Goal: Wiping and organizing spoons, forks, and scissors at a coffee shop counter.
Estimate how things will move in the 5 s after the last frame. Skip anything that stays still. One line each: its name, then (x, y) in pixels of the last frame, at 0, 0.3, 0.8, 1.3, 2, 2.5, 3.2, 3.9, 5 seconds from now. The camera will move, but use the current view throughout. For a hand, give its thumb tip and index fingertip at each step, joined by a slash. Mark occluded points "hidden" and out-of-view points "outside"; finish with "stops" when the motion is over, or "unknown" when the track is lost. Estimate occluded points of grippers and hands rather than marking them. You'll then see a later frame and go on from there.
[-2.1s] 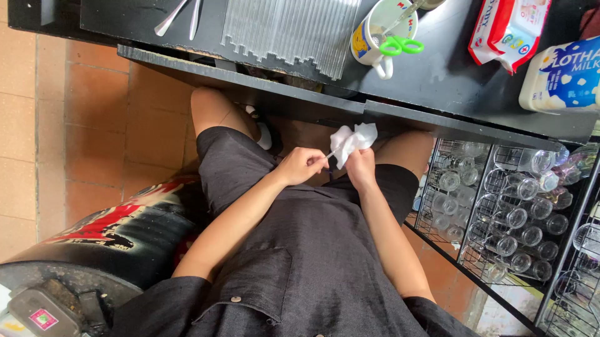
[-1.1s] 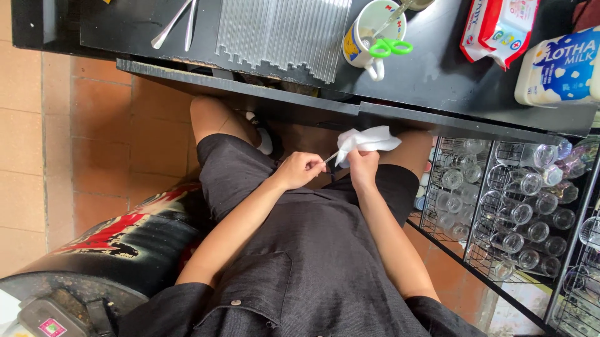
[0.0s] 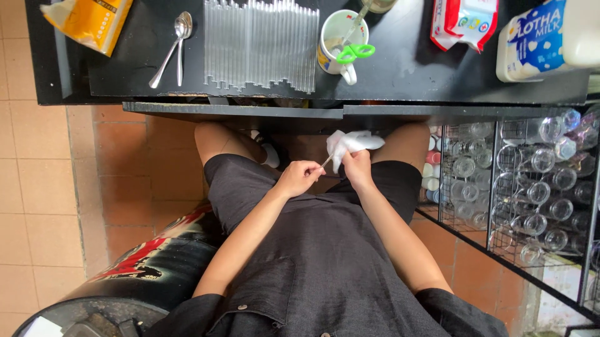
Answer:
white wipe: (352, 143) (357, 143) (348, 145) (356, 141) (341, 147) (353, 147) (347, 147) (337, 152) (355, 145)
right hand: (341, 147)/(336, 146) (348, 146)/(342, 147) (332, 156)/(329, 152) (344, 148)/(344, 142) (326, 161)/(322, 158) (341, 149)/(344, 144) (341, 148)/(338, 142) (329, 158)/(325, 154) (353, 143)/(347, 139)

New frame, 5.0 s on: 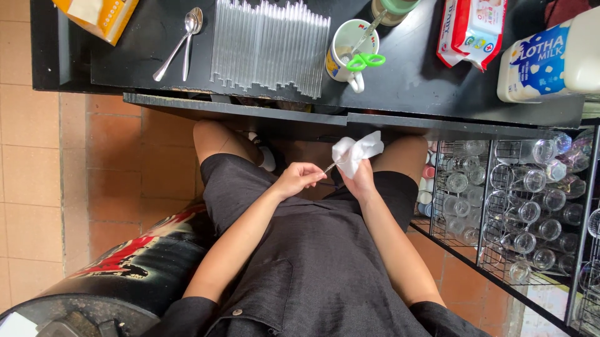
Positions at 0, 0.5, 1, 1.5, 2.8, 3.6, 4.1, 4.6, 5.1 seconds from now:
white wipe: (355, 152) (351, 152) (340, 154) (354, 150) (352, 152) (336, 158) (352, 150) (346, 152) (335, 157)
metal fork: (332, 166) (333, 168) (329, 160) (332, 164) (330, 166) (328, 158) (331, 165) (260, 127) (163, 39)
left hand: (322, 174)/(326, 176) (325, 176)/(323, 178) (321, 168)/(319, 171) (324, 174)/(320, 175) (324, 176)/(321, 175) (317, 173)/(318, 173) (323, 177)/(321, 179) (255, 145)/(258, 146) (169, 67)/(167, 76)
right hand: (354, 149)/(348, 145) (349, 151)/(344, 155) (335, 157)/(327, 154) (342, 154)/(341, 148) (344, 158)/(341, 156) (323, 168)/(321, 163) (346, 154)/(342, 152) (342, 153)/(337, 147) (331, 157)/(323, 154)

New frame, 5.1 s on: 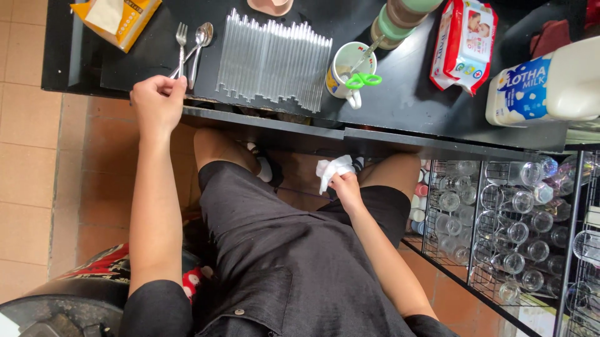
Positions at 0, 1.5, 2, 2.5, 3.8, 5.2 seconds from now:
metal fork: (181, 52) (193, 56) stops
metal spoon: (366, 55) (333, 18) (317, 183) (310, 181) (308, 177) (318, 195)
left hand: (182, 78)/(180, 86) (331, 9)/(329, 6) (291, 171)/(289, 177) (300, 169)/(300, 172) (296, 164)/(296, 168) (309, 169)/(307, 175)
right hand: (330, 170)/(323, 167) (332, 172)/(327, 181) (327, 181)/(325, 174) (323, 182)/(319, 181) (319, 187)/(315, 180) (348, 166)/(335, 168)

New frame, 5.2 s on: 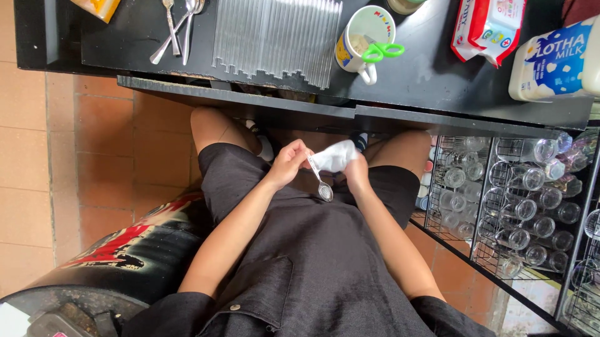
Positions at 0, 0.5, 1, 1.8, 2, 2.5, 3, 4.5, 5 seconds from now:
white wipe: (335, 156) (334, 148) (320, 164) (311, 170) (314, 168) (313, 170) (314, 170) (312, 174) (312, 175)
metal spoon: (317, 175) (315, 172) (306, 153) (304, 155) (307, 159) (304, 157) stops
left hand: (308, 150)/(306, 157) (305, 150)/(305, 156) (295, 139)/(295, 144) (296, 141)/(299, 146) (306, 148)/(306, 152) (297, 142)/(299, 144) stops
right hand: (349, 146)/(335, 149) (348, 144)/(339, 140) (338, 152)/(319, 153) (315, 171)/(311, 173) (318, 167)/(313, 169) (314, 172)/(308, 168) (313, 172)/(309, 167) (316, 165)/(308, 169) (312, 170)/(309, 173)

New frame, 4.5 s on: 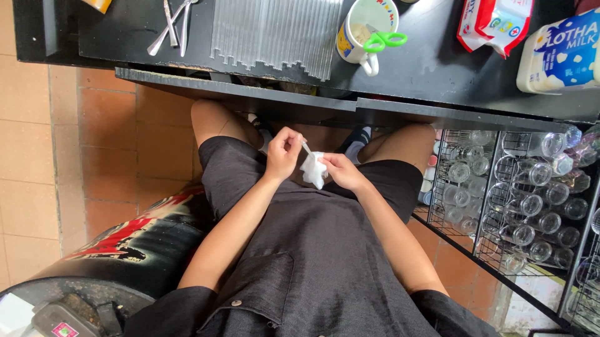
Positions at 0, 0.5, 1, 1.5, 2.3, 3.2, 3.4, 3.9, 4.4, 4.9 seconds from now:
white wipe: (314, 169) (314, 171) (332, 154) (342, 141) (352, 138) (353, 143) (352, 143) (336, 151) (363, 139) (347, 136)
metal spoon: (307, 150) (305, 150) (316, 148) (329, 136) (332, 153) (328, 155) (330, 153) (332, 147) (325, 147) (157, 36)
left hand: (301, 136)/(301, 141) (297, 135)/(297, 139) (296, 142)/(296, 149) (307, 143)/(310, 149) (321, 164)/(317, 167) (318, 163)/(315, 166) (319, 164)/(316, 167) (317, 164)/(315, 168) (309, 164)/(306, 166) (164, 76)/(175, 84)
right hand: (318, 160)/(311, 164) (314, 166)/(312, 168) (332, 147)/(324, 148) (350, 138)/(343, 129) (353, 142)/(350, 135) (350, 140)/(352, 135) (348, 140)/(347, 136) (329, 151)/(328, 147) (363, 140)/(358, 135) (347, 141)/(342, 132)

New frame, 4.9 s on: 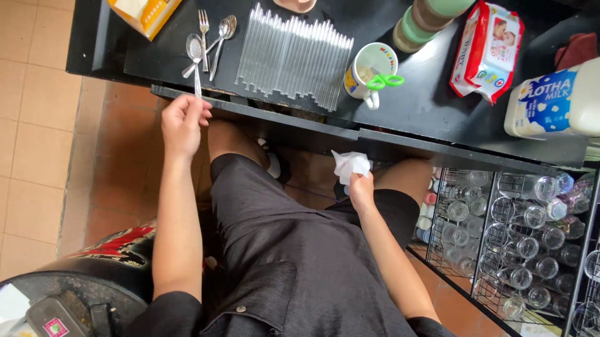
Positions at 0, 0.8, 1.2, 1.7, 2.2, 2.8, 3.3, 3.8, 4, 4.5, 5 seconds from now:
metal spoon: (196, 67) (197, 26) stops
green-handled scissors: (379, 81) (379, 81) (378, 55) (313, 144) (320, 169) (332, 181) (333, 177) (333, 173) (333, 173) (323, 164) (332, 179)
left hand: (198, 98)/(205, 106) (375, 94)/(380, 60) (386, 67)/(389, 53) (298, 139)/(287, 143) (304, 165)/(311, 169) (322, 182)/(325, 192) (326, 191)/(329, 185) (326, 185)/(322, 168) (325, 185)/(321, 168) (325, 183)/(313, 165) (329, 191)/(323, 173)
right hand: (351, 171)/(346, 162) (343, 171)/(340, 163) (344, 170)/(340, 163) (338, 172)/(335, 165) (346, 167)/(342, 158) (345, 165)/(341, 161) (343, 168)/(341, 158) (338, 168)/(335, 163) (343, 164)/(337, 161) (360, 157)/(350, 154) (341, 169)/(337, 160)

